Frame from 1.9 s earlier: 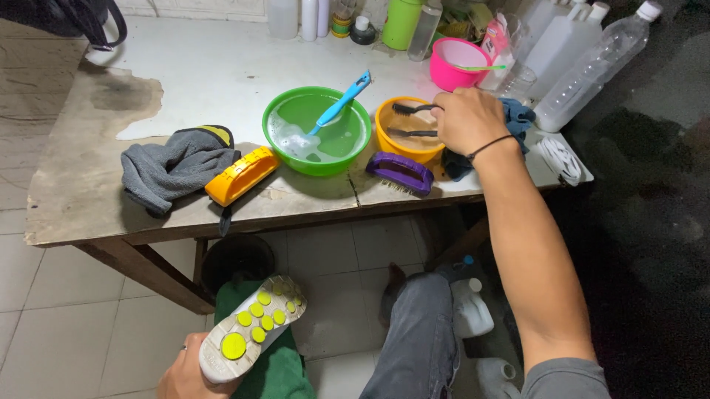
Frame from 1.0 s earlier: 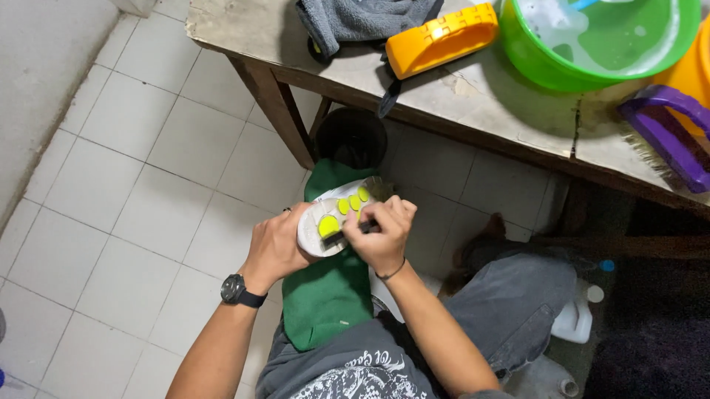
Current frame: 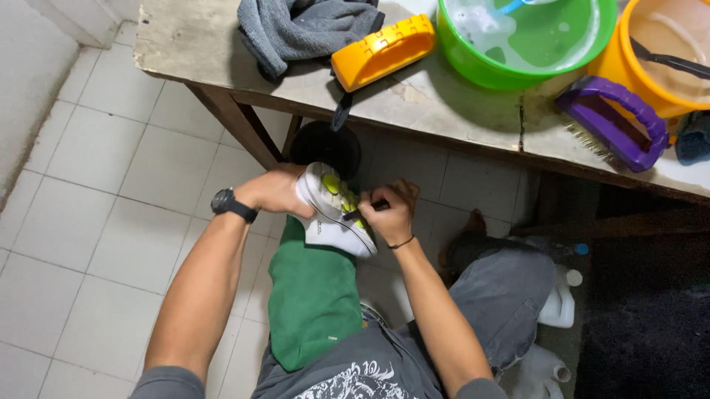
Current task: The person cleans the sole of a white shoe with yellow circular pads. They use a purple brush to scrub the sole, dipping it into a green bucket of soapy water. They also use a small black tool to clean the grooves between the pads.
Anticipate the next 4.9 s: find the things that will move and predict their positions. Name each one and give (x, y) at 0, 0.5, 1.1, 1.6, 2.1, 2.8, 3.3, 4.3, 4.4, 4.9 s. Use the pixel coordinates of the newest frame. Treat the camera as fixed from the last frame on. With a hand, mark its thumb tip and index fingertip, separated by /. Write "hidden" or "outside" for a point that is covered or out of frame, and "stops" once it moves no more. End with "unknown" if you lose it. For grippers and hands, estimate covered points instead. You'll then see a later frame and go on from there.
white shoe with yellow sole pads: (333, 213) (336, 217) (339, 219) (351, 220) (356, 224) (350, 225) (342, 225) (344, 230) (342, 230) (339, 237)
small black detailing brush: (368, 209) (380, 200) (380, 201) (397, 192) (404, 194) (384, 205) (360, 232) (366, 252) (380, 243) (370, 235)
left hand: (323, 224)/(310, 196) (304, 224)/(302, 201) (307, 224)/(305, 201) (330, 217)/(336, 189) (331, 222)/(338, 195) (329, 227)/(335, 197) (334, 246)/(328, 212) (328, 260)/(311, 244) (331, 261)/(312, 244) (332, 266)/(313, 239)
right hand: (363, 192)/(375, 207) (376, 186)/(387, 199) (374, 183)/(388, 198) (392, 176)/(406, 193) (398, 179)/(411, 195) (377, 188)/(386, 203) (353, 213)/(367, 229) (368, 234)/(376, 254) (383, 226)/(391, 246) (369, 215)/(375, 233)

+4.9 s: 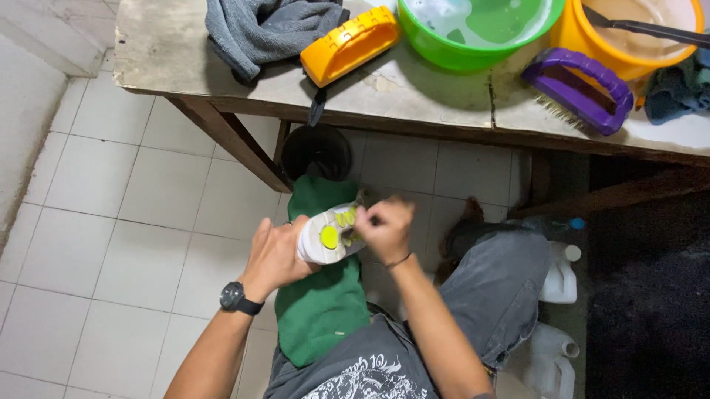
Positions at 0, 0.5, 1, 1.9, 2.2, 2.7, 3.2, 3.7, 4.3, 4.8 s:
white shoe with yellow sole pads: (333, 232) (328, 231) (331, 238) (331, 228) (332, 231) (333, 234) (311, 235) (313, 228) (317, 226) (311, 218)
small black detailing brush: (363, 226) (353, 241) (355, 228) (336, 241) (338, 246) (377, 213) (354, 220) (347, 223) (357, 209) (352, 215)
left hand: (328, 260)/(308, 235) (323, 261)/(306, 232) (323, 265)/(313, 234) (326, 263)/(309, 236) (329, 264)/(311, 246) (327, 270)/(304, 254) (298, 272)/(278, 249) (305, 256)/(285, 230) (304, 257)/(287, 227) (303, 244)/(289, 216)
right hand: (360, 208)/(368, 224) (333, 227)/(351, 243) (347, 206)/(359, 222) (332, 220)/(349, 229) (332, 223)/(346, 232) (375, 203)/(385, 205) (345, 210)/(347, 213) (342, 207)/(345, 206) (352, 195)/(358, 193) (346, 199)/(351, 202)

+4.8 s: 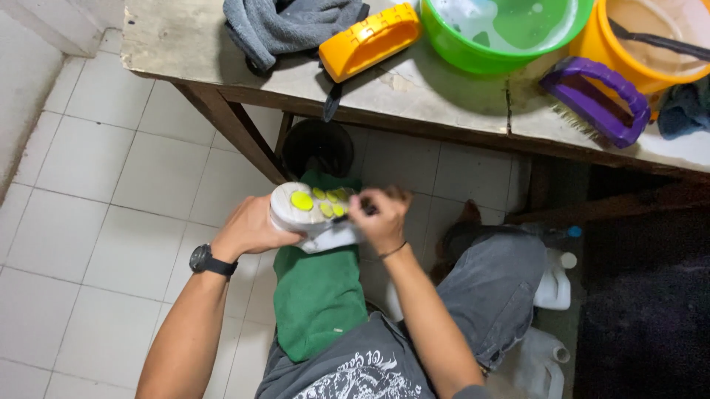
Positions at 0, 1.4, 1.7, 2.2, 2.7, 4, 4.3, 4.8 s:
white shoe with yellow sole pads: (317, 215) (285, 219) (281, 218) (282, 209) (287, 214) (273, 226) (275, 213) (276, 206)
small black detailing brush: (357, 214) (356, 227) (356, 223) (359, 229) (376, 203) (361, 223) (365, 216) (369, 225)
left hand: (308, 240)/(294, 212) (258, 249)/(248, 216) (251, 248)/(244, 208) (248, 233)/(248, 186) (257, 241)/(251, 194) (238, 261)/(224, 233) (241, 237)/(228, 215) (237, 228)/(250, 180)
right hand: (351, 197)/(357, 201) (346, 219)/(351, 219) (351, 211)/(353, 211) (344, 218)/(353, 215) (375, 195)/(385, 194) (352, 215)/(356, 214) (360, 206)/(364, 202) (354, 216)/(359, 215)

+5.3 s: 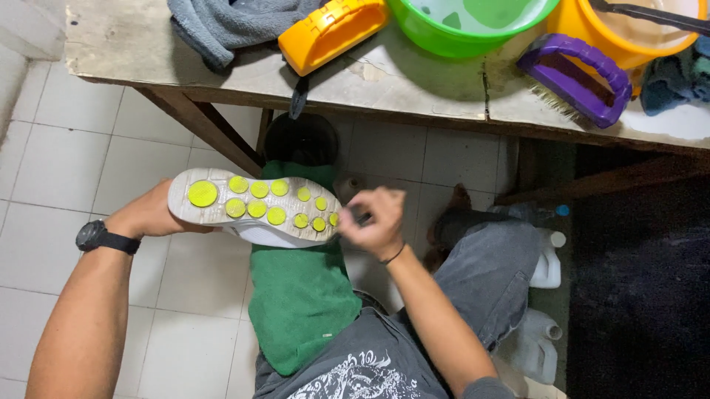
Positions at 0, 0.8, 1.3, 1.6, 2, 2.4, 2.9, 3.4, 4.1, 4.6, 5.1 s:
white shoe with yellow sole pads: (256, 206) (260, 234) (288, 254) (297, 255) (282, 262) (280, 252) (276, 251) (252, 237) (254, 229) (258, 228) (266, 229)
small black detailing brush: (357, 218) (620, 112) outside outside outside (363, 199) (359, 204) (356, 210) (358, 213) (358, 205) (357, 206)
left hand: (218, 234)/(229, 182) (229, 234)/(225, 222) (251, 291)/(259, 273) (254, 283)/(265, 293) (258, 305)/(234, 256) (261, 299)/(237, 252) (254, 292)/(234, 249) (220, 274)/(205, 235) (216, 260)/(207, 228) (223, 261)/(212, 227) (229, 259)/(219, 229)
right hand: (344, 212)/(350, 207) (619, 104)/(617, 97) outside outside outside (359, 195)/(367, 192) (361, 197)/(367, 195) (357, 203)/(365, 198) (351, 204)/(357, 205) (356, 191)/(363, 187) (354, 191)/(360, 189)

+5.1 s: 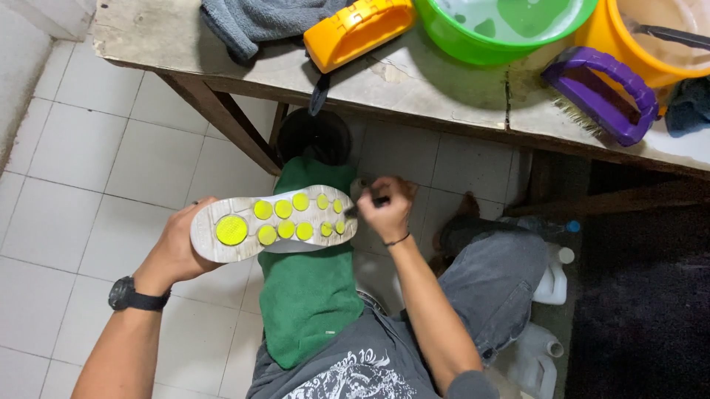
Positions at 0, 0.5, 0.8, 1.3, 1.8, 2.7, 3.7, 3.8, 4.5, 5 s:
white shoe with yellow sole pads: (276, 223) (276, 218) (276, 221) (279, 222) (288, 235) (300, 246) (294, 235) (295, 236) (297, 244) (302, 250)
small black detailing brush: (367, 206) (368, 202) (362, 211) (360, 211) (361, 227) (376, 226) (359, 216) (371, 204) (368, 211) (350, 213)
left hand: (239, 250)/(231, 219) (242, 246)/(232, 216) (243, 248)/(229, 220) (252, 250)/(237, 222) (255, 262)/(249, 239) (272, 276)/(257, 249) (263, 270)/(256, 246) (265, 269)/(258, 245) (271, 276)/(254, 247) (280, 283)/(265, 255)
right hand: (366, 191)/(372, 189) (367, 186)/(374, 183) (360, 196)/(365, 195) (363, 194)/(369, 191) (366, 212)/(368, 213) (379, 214)/(388, 219) (356, 203)/(358, 198) (368, 193)/(375, 186) (367, 199)/(368, 191) (351, 197)/(356, 202)

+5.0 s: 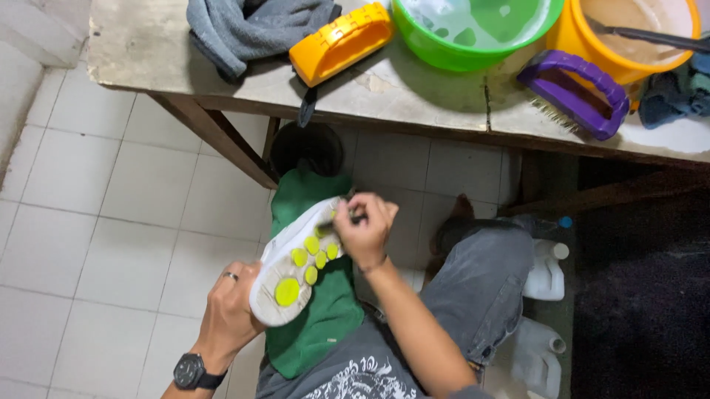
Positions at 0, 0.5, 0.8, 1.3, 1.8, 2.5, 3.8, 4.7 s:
white shoe with yellow sole pads: (298, 259) (301, 258) (299, 257) (273, 240) (263, 223) (259, 225) (256, 234) (279, 236)
small black detailing brush: (344, 219) (344, 216) (343, 216) (357, 205) (371, 196) (370, 208) (364, 230) (364, 230)
left hand: (278, 294)/(262, 266) (286, 300)/(263, 264) (281, 295)/(262, 263) (238, 273)/(231, 243) (230, 256)/(222, 212) (224, 257)/(221, 213) (222, 265)/(217, 231) (243, 264)/(235, 241)
right hand: (344, 204)/(349, 209) (343, 199)/(355, 198) (342, 201)/(351, 203) (356, 191)/(365, 190) (370, 182)/(378, 179) (366, 196)/(373, 192) (358, 219)/(364, 220) (361, 214)/(370, 215)

